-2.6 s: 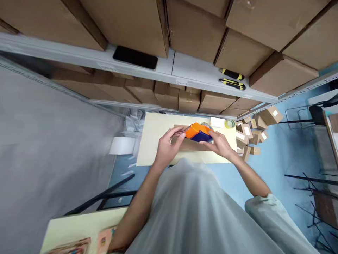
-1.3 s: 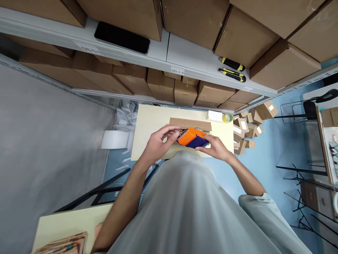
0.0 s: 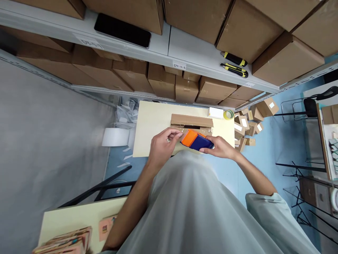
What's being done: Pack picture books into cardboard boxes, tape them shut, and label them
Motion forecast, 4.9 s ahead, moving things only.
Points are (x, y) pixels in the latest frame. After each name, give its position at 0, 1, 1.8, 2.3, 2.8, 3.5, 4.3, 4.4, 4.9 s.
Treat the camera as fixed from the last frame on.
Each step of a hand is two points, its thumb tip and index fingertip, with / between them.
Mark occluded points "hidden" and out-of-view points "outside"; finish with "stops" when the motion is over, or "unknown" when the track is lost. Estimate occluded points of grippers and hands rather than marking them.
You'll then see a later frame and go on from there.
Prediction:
orange and blue tape dispenser: (196, 140) (189, 128) (195, 125) (194, 126) (194, 128) (199, 129) (230, 130) (233, 130) (225, 131)
left hand: (180, 134)/(180, 136) (163, 124)/(162, 127) (158, 127)/(158, 128) (166, 128)/(165, 130) (170, 130)/(169, 130) (190, 141)/(178, 119) stops
right hand: (199, 150)/(203, 147) (191, 135)/(199, 134) (195, 132)/(203, 130) (193, 132)/(201, 130) (194, 135)/(200, 132) (198, 137)/(204, 135) (233, 135)/(234, 135) (235, 135)/(237, 136) (223, 138)/(230, 136)

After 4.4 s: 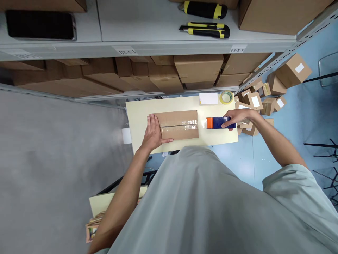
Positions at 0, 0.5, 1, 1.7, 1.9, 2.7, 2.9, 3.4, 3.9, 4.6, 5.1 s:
orange and blue tape dispenser: (219, 123) (213, 124) (210, 119) (119, 25) (111, 2) (135, 12) stops
right hand: (220, 132)/(227, 129) (211, 133)/(220, 129) (210, 128)/(212, 124) (123, 42)/(139, 35) (116, 23)/(128, 13) (162, 72)/(169, 52) (186, 119)/(195, 106) (192, 124)/(199, 115) (176, 134)/(174, 123) (184, 139)/(183, 127) (184, 132)/(183, 122)

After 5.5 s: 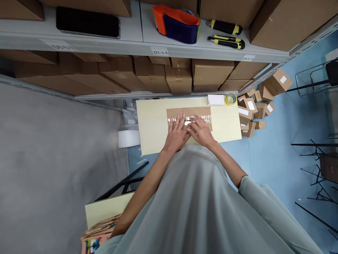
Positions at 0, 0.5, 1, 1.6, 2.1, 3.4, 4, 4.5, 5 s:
flat brown cardboard box: (189, 120) (189, 120) (189, 120) (189, 121) (187, 116) (187, 126) (191, 128) stops
left hand: (190, 132)/(192, 122) (189, 132)/(189, 120) (186, 127)/(180, 115) (181, 120)/(170, 115) (172, 124)/(165, 120) (172, 118)/(169, 115) (178, 118)/(171, 114) (208, 104)/(205, 96) (208, 104)/(211, 102)
right hand: (188, 129)/(186, 124) (189, 130)/(186, 123) (201, 123)/(208, 111) (205, 115)/(203, 110) (208, 119)/(205, 114) unknown

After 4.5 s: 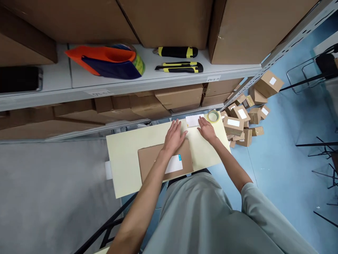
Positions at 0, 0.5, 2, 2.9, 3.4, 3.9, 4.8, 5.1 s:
white label with yellow corner: hidden hidden (209, 119) (215, 133) (169, 177) (171, 177) (172, 178) (175, 177)
left hand: (185, 131)/(181, 122) (189, 127)/(193, 124) (200, 125)/(205, 118) (200, 129)/(203, 126) (151, 183)/(157, 175) (159, 194)/(160, 186) (159, 199)/(159, 197) (163, 199)/(163, 198)
right hand: (199, 128)/(197, 120) (198, 127)/(196, 123) (216, 118)/(215, 120) (217, 138)/(215, 139) (186, 182)/(185, 176) (184, 166)/(182, 161) (182, 164)/(180, 159) (184, 163)/(181, 158)

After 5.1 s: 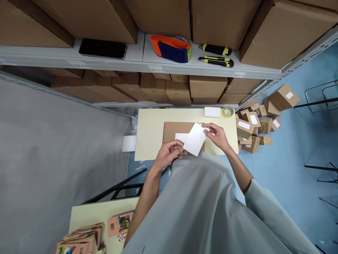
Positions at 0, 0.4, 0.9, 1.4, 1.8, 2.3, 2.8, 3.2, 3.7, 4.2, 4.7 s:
white label with yellow corner: (195, 139) (194, 140) (188, 139) (163, 144) (154, 142) (149, 137) (142, 132) (156, 128) (172, 127) (172, 127) (168, 133)
white label backing paper: hidden hidden hidden (158, 147) (140, 144) (99, 131) (88, 106) hidden hidden hidden hidden
left hand: (186, 149)/(184, 151) (194, 150)/(191, 151) (187, 150)/(187, 151) (155, 150)/(155, 151) (130, 144)/(132, 146) (93, 135)/(95, 135) (105, 118)/(102, 110) (131, 137)/(142, 122) (150, 136)/(160, 120) (165, 131)/(167, 133) (161, 135)/(161, 140)
right hand: (203, 131)/(201, 128) (194, 147)/(194, 147) (188, 148)/(188, 149) (170, 146)/(167, 148) (163, 142)/(164, 144) (155, 140)/(157, 142) (150, 138)/(150, 140) (161, 135)/(161, 137) (177, 134)/(176, 136) (175, 144)/(174, 146) (175, 141)/(176, 143)

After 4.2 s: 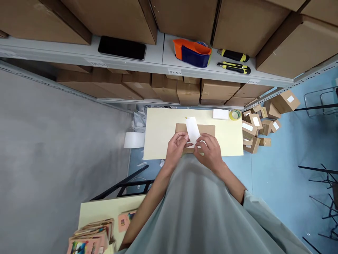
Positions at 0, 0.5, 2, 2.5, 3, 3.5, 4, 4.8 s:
white label with yellow corner: (193, 131) (189, 137) (186, 143) (187, 146) (190, 142) (193, 141) (198, 136) (208, 130)
left hand: (188, 135)/(188, 136) (182, 138)/(181, 143) (183, 143)/(182, 138) (183, 145)/(181, 144) (185, 143)/(183, 146) (187, 143)/(185, 146) (182, 142)/(183, 139) (183, 145)/(182, 146)
right hand: (196, 147)/(195, 149) (196, 145)/(196, 146) (196, 148)/(194, 149) (194, 151)/(194, 153) (197, 142)/(200, 144) (200, 139)/(202, 142) (204, 137)/(205, 139) (213, 132)/(214, 133)

